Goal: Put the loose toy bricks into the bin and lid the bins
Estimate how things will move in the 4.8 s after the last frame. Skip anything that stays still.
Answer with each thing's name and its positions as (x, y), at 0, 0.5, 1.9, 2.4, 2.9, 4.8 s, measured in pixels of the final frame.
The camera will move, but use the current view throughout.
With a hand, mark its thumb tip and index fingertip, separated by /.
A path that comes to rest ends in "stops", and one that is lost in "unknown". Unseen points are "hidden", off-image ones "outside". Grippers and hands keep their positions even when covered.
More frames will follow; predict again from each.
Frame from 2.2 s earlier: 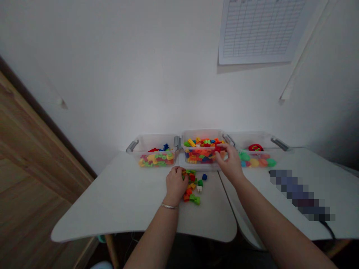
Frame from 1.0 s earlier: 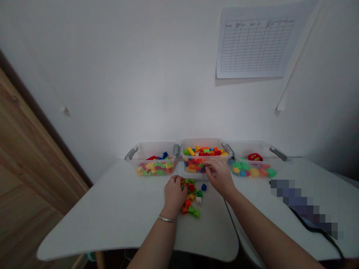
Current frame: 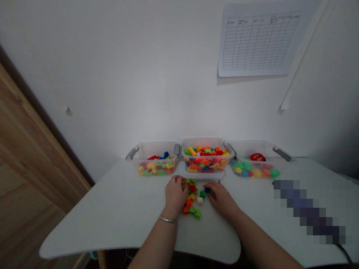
blue toy brick: (208, 191) (214, 169) (204, 148) stops
red toy brick: (192, 188) (192, 188) hidden (204, 191) (207, 186) hidden
right hand: (210, 194)/(203, 188) (216, 173)/(213, 167) (195, 203)/(189, 187) (205, 193)/(198, 186) (206, 189)/(202, 183) (192, 211)/(189, 206)

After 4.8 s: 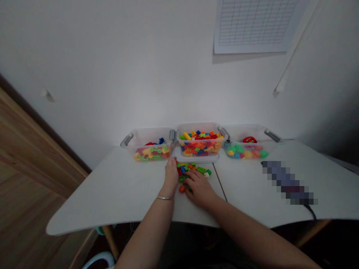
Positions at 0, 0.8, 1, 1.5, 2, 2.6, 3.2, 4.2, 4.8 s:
dark green toy brick: (209, 172) (210, 173) (210, 173) (213, 162) (218, 136) hidden hidden hidden hidden
light green toy brick: hidden hidden hidden hidden hidden hidden hidden (207, 167) (213, 149)
right hand: (186, 189)/(183, 185) (214, 174)/(209, 169) (211, 176)/(207, 169) (212, 165)/(212, 160) (213, 137)/(215, 133) (206, 138)/(206, 139) (204, 168)/(199, 165) (209, 171)/(210, 173) (215, 154)/(215, 155)

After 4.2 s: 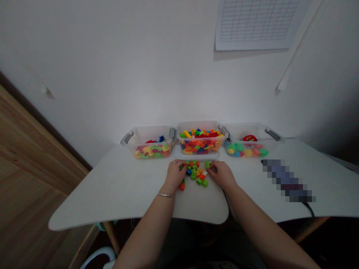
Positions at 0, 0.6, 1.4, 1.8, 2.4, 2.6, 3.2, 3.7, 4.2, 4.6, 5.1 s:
light green toy brick: (208, 164) (214, 147) hidden hidden hidden hidden hidden hidden hidden hidden hidden
white toy brick: (205, 173) (205, 173) (205, 173) (205, 171) (206, 169) (207, 169) (211, 160) (206, 127) (197, 137) stops
light green toy brick: hidden hidden (204, 183) (204, 183) (208, 174) (208, 174) (212, 164) (208, 131) (205, 129) (208, 131) (208, 131)
right hand: (209, 169)/(210, 170) (215, 152)/(215, 153) (214, 138)/(214, 130) (199, 173)/(196, 166) (202, 176)/(200, 166) (206, 176)/(203, 165) (210, 165)/(213, 159) (206, 133)/(207, 129) (206, 131)/(204, 127) (211, 130)/(209, 128) (209, 150)/(205, 149)

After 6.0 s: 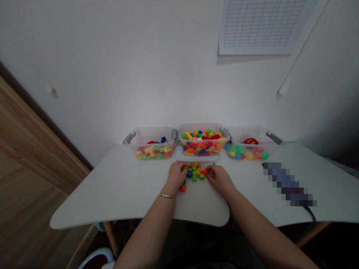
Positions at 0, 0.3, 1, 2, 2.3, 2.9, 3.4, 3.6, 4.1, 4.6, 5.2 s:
orange toy brick: (205, 172) (206, 168) (210, 130) hidden hidden hidden hidden hidden hidden hidden hidden
light green toy brick: hidden hidden hidden hidden hidden (195, 170) (194, 170) (191, 155) (187, 134) (185, 135) hidden
left hand: (186, 167)/(189, 166) (186, 167)/(189, 166) (186, 167)/(189, 167) (186, 167)/(189, 166) (186, 167)/(189, 166) (199, 171)/(199, 168) (198, 172)/(198, 164) (190, 158)/(191, 151) (188, 134)/(187, 131) (188, 133)/(189, 130) (179, 167)/(183, 165)
right hand: (207, 174)/(206, 171) (208, 170)/(209, 166) (209, 131)/(213, 130) (200, 178)/(200, 173) (203, 178)/(202, 175) (203, 174)/(202, 173) (204, 174)/(203, 176) stops

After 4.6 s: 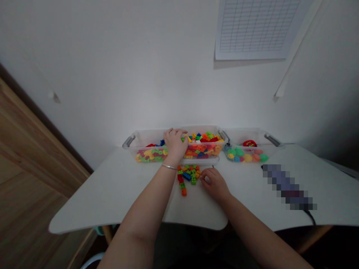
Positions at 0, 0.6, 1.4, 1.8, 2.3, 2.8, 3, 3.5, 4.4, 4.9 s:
orange toy brick: hidden hidden (179, 170) (175, 154) hidden hidden hidden hidden hidden hidden
red toy brick: (180, 177) (180, 177) (180, 177) (180, 177) (180, 177) (180, 177) (180, 177) (181, 176) (182, 174) (187, 156)
left hand: (185, 137)/(187, 133) (178, 170)/(182, 168) (176, 171)/(181, 166) (176, 156)/(176, 152) (188, 140)/(187, 138) (187, 142)/(187, 138) (184, 152)/(185, 147) (185, 178)/(181, 173) (182, 176)/(182, 170) (187, 159)/(187, 153)

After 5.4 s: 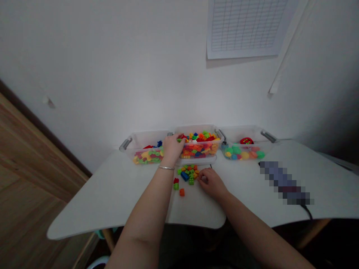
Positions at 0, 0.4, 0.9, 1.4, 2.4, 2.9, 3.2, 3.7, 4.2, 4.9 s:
red toy brick: (176, 181) (176, 181) (176, 180) (176, 180) (178, 156) (191, 136) hidden hidden hidden hidden
light green toy brick: (176, 186) (176, 186) (176, 186) (176, 186) (176, 186) (176, 186) (176, 186) (176, 186) (177, 173) (179, 160)
left hand: (184, 139)/(182, 134) (185, 141)/(183, 132) (179, 167)/(178, 162) (175, 186)/(176, 176) (179, 159)/(178, 155) (191, 139)/(190, 135) (191, 139)/(189, 132) (178, 153)/(176, 151) (174, 176)/(169, 177) (180, 163)/(179, 159)

